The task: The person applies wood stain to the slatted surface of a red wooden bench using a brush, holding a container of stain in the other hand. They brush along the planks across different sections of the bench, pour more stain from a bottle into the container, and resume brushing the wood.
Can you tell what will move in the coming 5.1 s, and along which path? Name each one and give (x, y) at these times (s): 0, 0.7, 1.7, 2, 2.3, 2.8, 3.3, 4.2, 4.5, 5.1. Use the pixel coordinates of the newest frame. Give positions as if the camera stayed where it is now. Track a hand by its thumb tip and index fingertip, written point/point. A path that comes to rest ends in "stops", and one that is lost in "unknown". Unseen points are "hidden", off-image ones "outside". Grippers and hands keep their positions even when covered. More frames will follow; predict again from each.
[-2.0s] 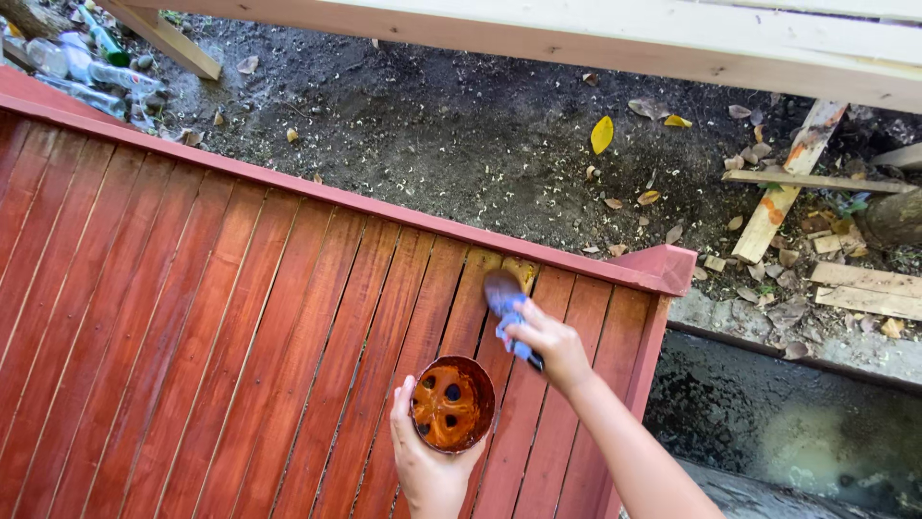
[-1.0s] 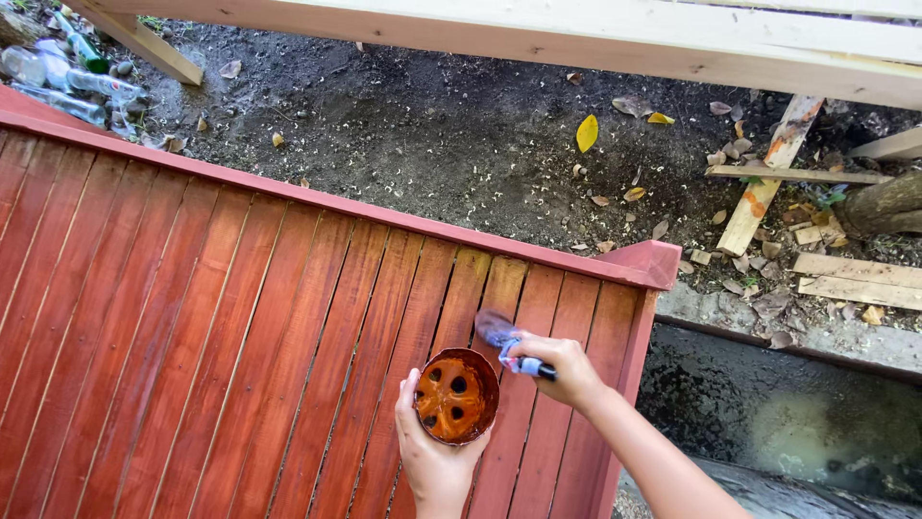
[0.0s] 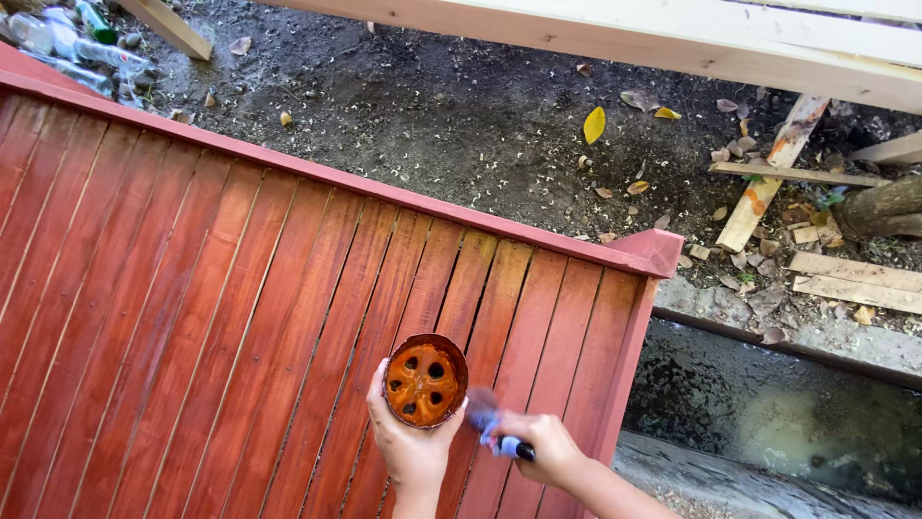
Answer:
cut plastic stain cup: (425, 381) (422, 393) outside outside outside outside outside outside outside outside
cloth-wrapped paintbrush: (493, 428) (478, 399) outside hidden hidden hidden hidden outside outside outside
left hand: (463, 398)/(382, 364) (463, 410)/(381, 378) outside outside outside outside outside outside outside outside
right hand: (512, 438)/(496, 430) (471, 426)/(467, 411) outside unknown

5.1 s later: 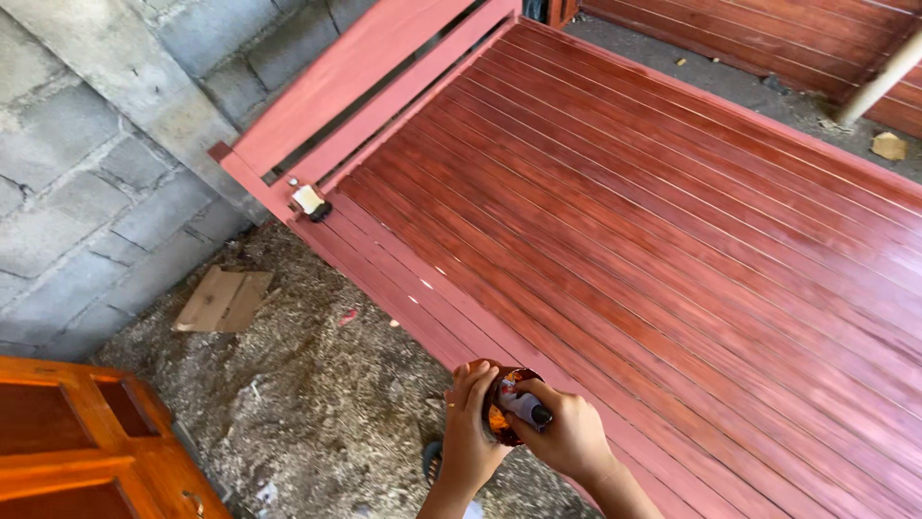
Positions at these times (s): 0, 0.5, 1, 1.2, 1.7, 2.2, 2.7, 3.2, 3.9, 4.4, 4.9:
cut plastic stain cup: (504, 407) (350, 319) (275, 251) (264, 214) (284, 177) (278, 205) (248, 237) (316, 200) (409, 199) stops
cloth-wrapped paintbrush: (521, 405) (313, 319) (271, 186) (266, 166) (280, 143) (283, 186) (247, 221) (316, 179) (412, 184) stops
glass stain bottle: (310, 202) (310, 202) (310, 202) (310, 202) (310, 202) (310, 202) (302, 221) (367, 225) (409, 228) (385, 228) (383, 232)
silver bottle cap: (294, 183) (294, 183) (294, 183) (294, 183) (294, 183) (294, 183) (293, 213) (365, 209) (403, 215) (390, 207) (388, 187)
left hand: (520, 428)/(492, 369) (364, 363)/(338, 312) (308, 296)/(266, 244) (298, 263)/(260, 211) (310, 231)/(293, 177) (305, 258)/(283, 215) (273, 269)/(233, 242) (340, 241)/(315, 214) (422, 239)/(413, 200) (392, 268)/(396, 243) (380, 255)/(391, 235)
right hand: (509, 421)/(514, 387) (348, 363)/(336, 345) (280, 245)/(287, 233) (271, 227)/(281, 211) (290, 195)/(311, 184) (345, 215)/(352, 215) (288, 248)/(312, 213) (361, 244)/(393, 230) (401, 254)/(434, 242) (375, 243)/(414, 234) (402, 222)/(409, 238)

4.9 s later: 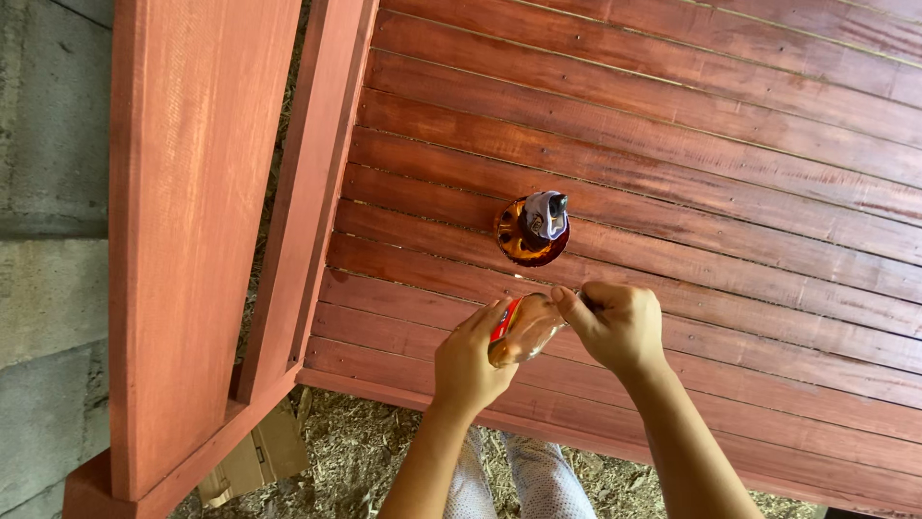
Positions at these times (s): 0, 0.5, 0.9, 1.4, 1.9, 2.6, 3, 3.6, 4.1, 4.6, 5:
glass stain bottle: (524, 329) (505, 324) (483, 319) (485, 326) (487, 324) (493, 318) (501, 292) (465, 309) (434, 308) (422, 241) (459, 177)
silver bottle cap: (576, 300) (576, 282) (586, 270) (585, 278) (587, 277) (585, 272) (576, 259) (486, 305) (435, 301) (431, 216) (446, 161)
left hand: (514, 347)/(506, 301) (497, 360)/(499, 309) (488, 349)/(471, 330) (494, 351)/(482, 346) (498, 346)/(483, 345) (499, 347)/(480, 340) (502, 324)/(490, 291) (462, 326)/(456, 280) (435, 323)/(426, 286) (451, 255)/(418, 235) (481, 194)/(459, 175)
right hand: (552, 293)/(576, 315) (576, 299)/(568, 272) (585, 290)/(579, 253) (582, 298)/(578, 259) (580, 296)/(578, 258) (577, 289)/(581, 253) (569, 275)/(569, 249) (501, 319)/(498, 297) (474, 314)/(458, 293) (531, 225)/(533, 190) (569, 270)/(596, 201)

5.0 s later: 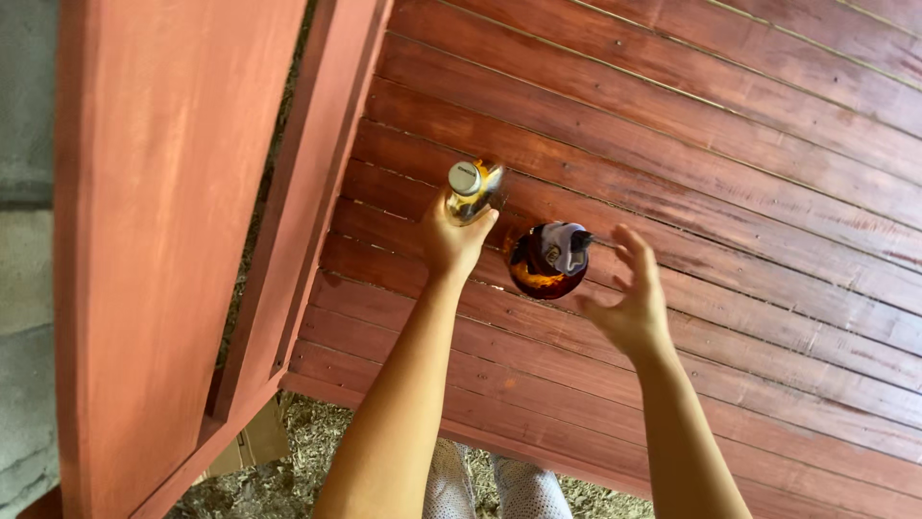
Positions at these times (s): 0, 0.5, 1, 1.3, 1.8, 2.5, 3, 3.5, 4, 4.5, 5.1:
cut plastic stain cup: (545, 262) (541, 269) (603, 305) (611, 307) (577, 358) (392, 458) (418, 430) (491, 438) (507, 427) (447, 412) (440, 414)
cloth-wrapped paintbrush: (563, 248) (557, 259) (651, 307) (658, 311) (617, 358) outside outside outside (605, 475) (590, 406) (724, 456)
glass stain bottle: (475, 195) (513, 184) (541, 212) stops
silver bottle cap: (464, 177) (513, 170) (544, 219) (546, 222) (582, 216) (582, 216) (582, 216) (582, 216) (582, 216) hidden hidden
left hand: (496, 209)/(474, 186) (517, 207)/(508, 176) (540, 230)/(529, 191) (539, 236)/(517, 186) (559, 374)/(535, 296) (410, 428)/(378, 390) (442, 416)/(400, 374) (481, 413)/(473, 383) (498, 411)/(472, 381) (457, 414)/(406, 380) (457, 415)/(404, 384)
right hand: (581, 299)/(619, 230) (520, 303)/(569, 249) (567, 340)/(638, 302) (572, 340)/(643, 302) (537, 390)/(603, 320) (409, 477)/(425, 456) (574, 464)/(586, 446) (568, 460)/(587, 446) (584, 429)/(600, 403) (580, 377)/(589, 361) (725, 432)/(734, 423)

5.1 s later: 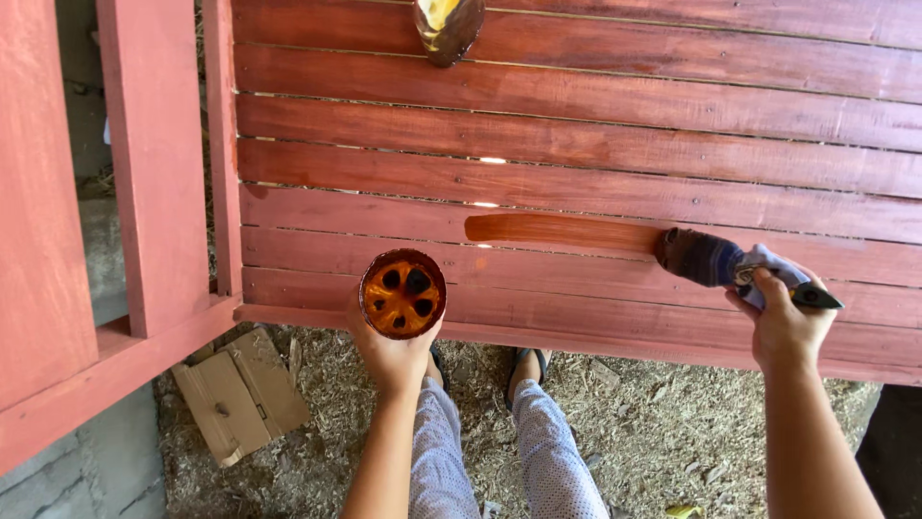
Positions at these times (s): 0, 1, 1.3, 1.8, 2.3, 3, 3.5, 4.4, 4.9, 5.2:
cut plastic stain cup: (402, 294) (321, 304) (290, 325) (311, 323) (308, 307) (303, 287) (301, 306) (296, 325) stops
cloth-wrapped paintbrush: (746, 270) (637, 271) (390, 225) (570, 253) (472, 244) (408, 201) (395, 196) (320, 186) (319, 203) (363, 207)
left hand: (439, 309)/(369, 283) (362, 318)/(289, 295) (337, 335)/(253, 310) (351, 336)/(269, 307) (351, 323)/(264, 288) (346, 301)/(261, 277) (343, 318)/(252, 293) (331, 333)/(247, 307) stops
right hand: (754, 266)/(765, 255) (634, 270)/(647, 256) (400, 237)/(403, 215) (566, 266)/(572, 244) (481, 265)/(477, 243) (429, 225)/(420, 204) (404, 216)/(402, 193) (324, 197)/(339, 198) (323, 206)/(338, 200) (358, 211)/(373, 207)

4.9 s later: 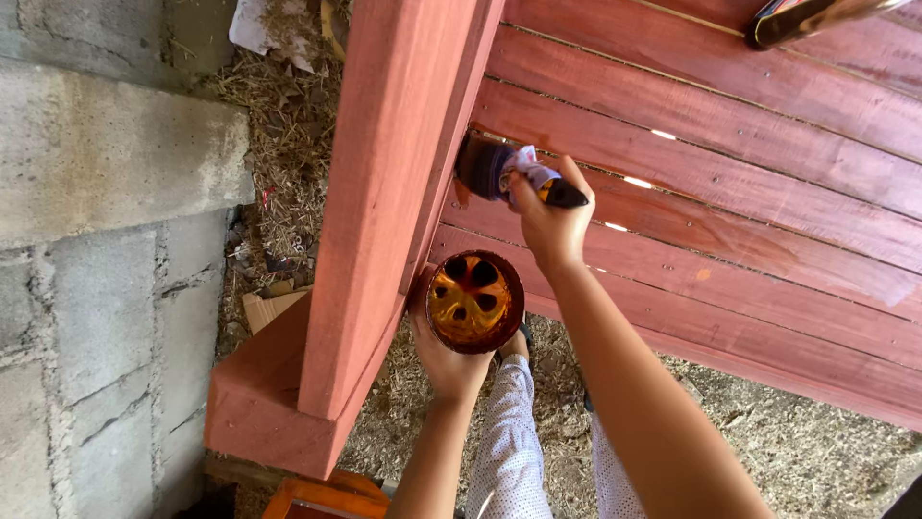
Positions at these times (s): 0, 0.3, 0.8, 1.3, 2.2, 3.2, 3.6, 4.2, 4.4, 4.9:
cut plastic stain cup: (474, 301) (477, 298) (482, 297) (515, 294) (679, 312) (679, 279) (675, 273) (728, 294) (758, 313) (827, 341)
cloth-wrapped paintbrush: (519, 173) (569, 189) (600, 206) (651, 219) outside (705, 293) (791, 342) outside (815, 329) outside
left hand: (508, 316)/(429, 273) (510, 314)/(432, 272) (518, 315)/(440, 268) (548, 318)/(483, 269) (716, 341)/(652, 296) (713, 313)/(659, 252) (710, 308)/(656, 247) (759, 331)/(714, 268) (787, 348)/(742, 286) (855, 374)/(808, 313)
right hand: (524, 178)/(541, 175) (564, 192)/(578, 190) (589, 207)/(607, 200) (642, 223)/(661, 217) outside (695, 339)/(702, 316) (764, 376)/(776, 349) outside (797, 364)/(811, 342) outside

